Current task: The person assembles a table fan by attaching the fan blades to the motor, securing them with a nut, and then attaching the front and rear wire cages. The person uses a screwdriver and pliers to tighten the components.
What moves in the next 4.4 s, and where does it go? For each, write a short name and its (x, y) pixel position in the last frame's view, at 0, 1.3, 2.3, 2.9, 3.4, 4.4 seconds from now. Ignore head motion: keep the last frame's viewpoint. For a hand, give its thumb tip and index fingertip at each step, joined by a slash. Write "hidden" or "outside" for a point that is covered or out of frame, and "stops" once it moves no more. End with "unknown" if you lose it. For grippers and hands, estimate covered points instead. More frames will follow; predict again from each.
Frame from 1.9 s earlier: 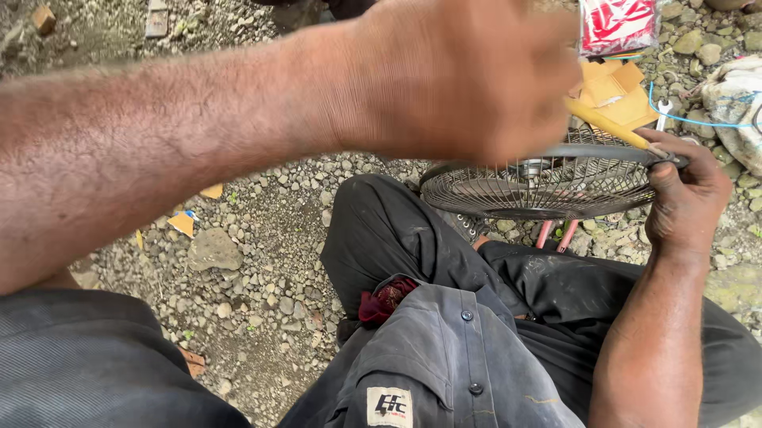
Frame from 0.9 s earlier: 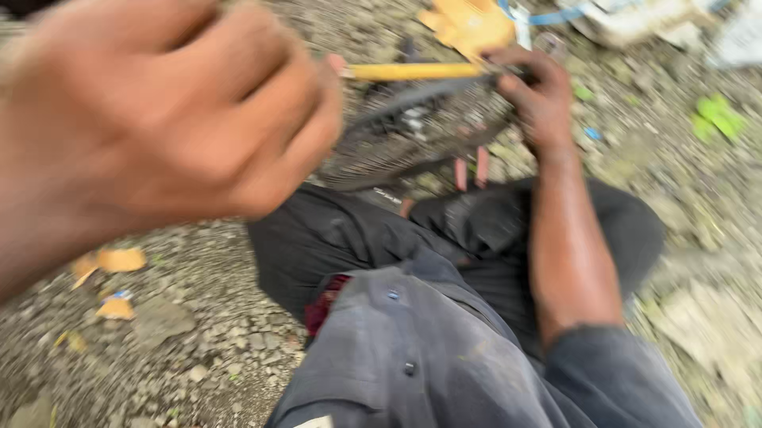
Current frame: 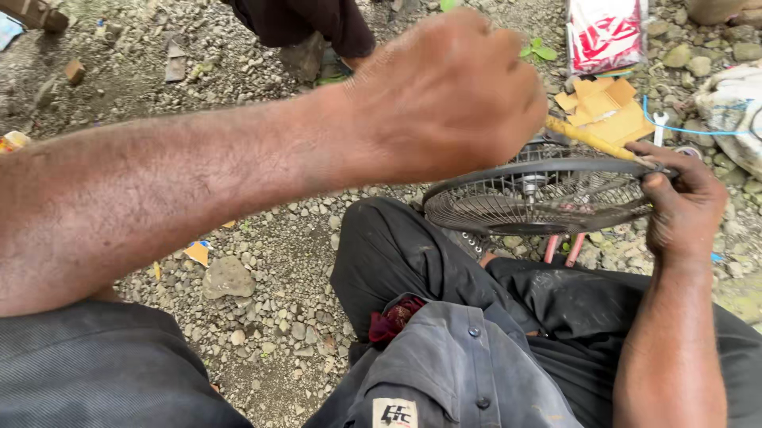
table fan head with wire cage: (538, 190) (539, 189) (534, 165) (539, 154) (537, 155) (439, 145)
yellow screwdriver with green handle: (569, 132) (542, 125) (486, 102) (433, 79) (442, 86) (339, 111)
left hand: (498, 124)/(473, 103) (470, 99)/(459, 95) (464, 185)/(455, 123) (460, 151)/(443, 133) (455, 141)/(451, 133) (372, 174)/(366, 160)
right hand: (642, 177)/(647, 158) (649, 176)/(651, 151) (665, 162)/(642, 166) (639, 166)/(661, 145) (660, 156)/(659, 138) (508, 92)/(502, 86)

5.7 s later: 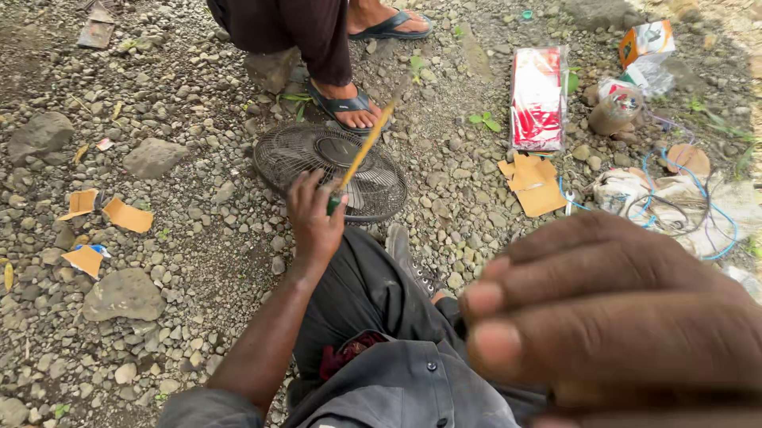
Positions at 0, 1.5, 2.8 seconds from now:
table fan head with wire cage: (331, 170) (281, 172) (236, 154)
yellow screwdriver with green handle: (363, 151) (493, 209) hidden
left hand: (347, 198)/(336, 184) (464, 245)/(458, 224) (248, 184)/(205, 167)
right hand: (523, 411)/(493, 339) (557, 234)/(552, 246) unknown

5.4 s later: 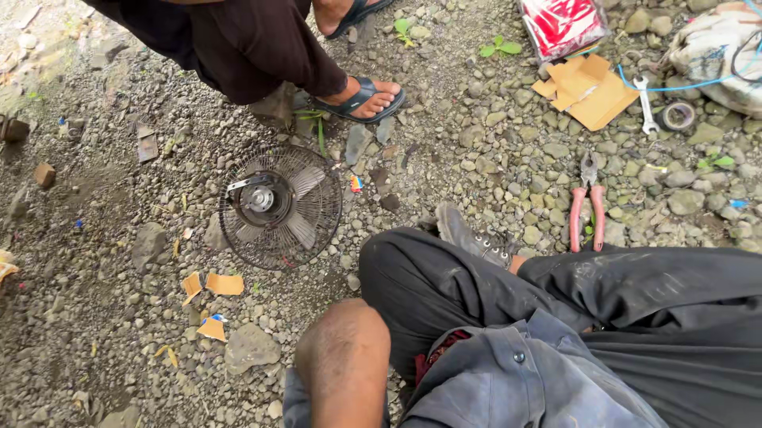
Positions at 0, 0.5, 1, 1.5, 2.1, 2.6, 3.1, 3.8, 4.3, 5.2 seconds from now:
yellow screwdriver with green handle: hidden outside outside (618, 181) (505, 158) (511, 162) (522, 158) (535, 165) (559, 189) (584, 171)
small silver wrench: (645, 105) (645, 105) (645, 105) (645, 105) (645, 105) (653, 116) (530, 196) (527, 198) (546, 221) hidden
roll of black tape: (677, 115) (677, 115) (677, 115) (677, 115) (677, 111) (610, 163) (551, 211) (548, 201) (567, 234) (603, 201)
tangle of blue and black wires: (732, 65) (732, 65) (732, 65) (732, 65) (732, 65) (732, 65) (732, 65) (732, 65) outside outside

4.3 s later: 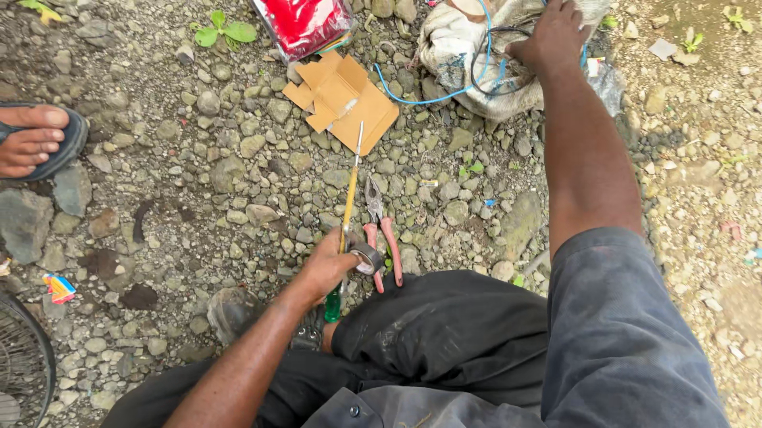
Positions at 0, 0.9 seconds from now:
yellow screwdriver with green handle: (348, 214) (366, 191)
roll of black tape: (367, 258) (391, 210)
tangle of blue and black wires: (500, 59) (577, 90)
left hand: (360, 256)/(358, 243) (392, 210)/(384, 207)
right hand: (501, 43)/outside (631, 102)/(647, 91)

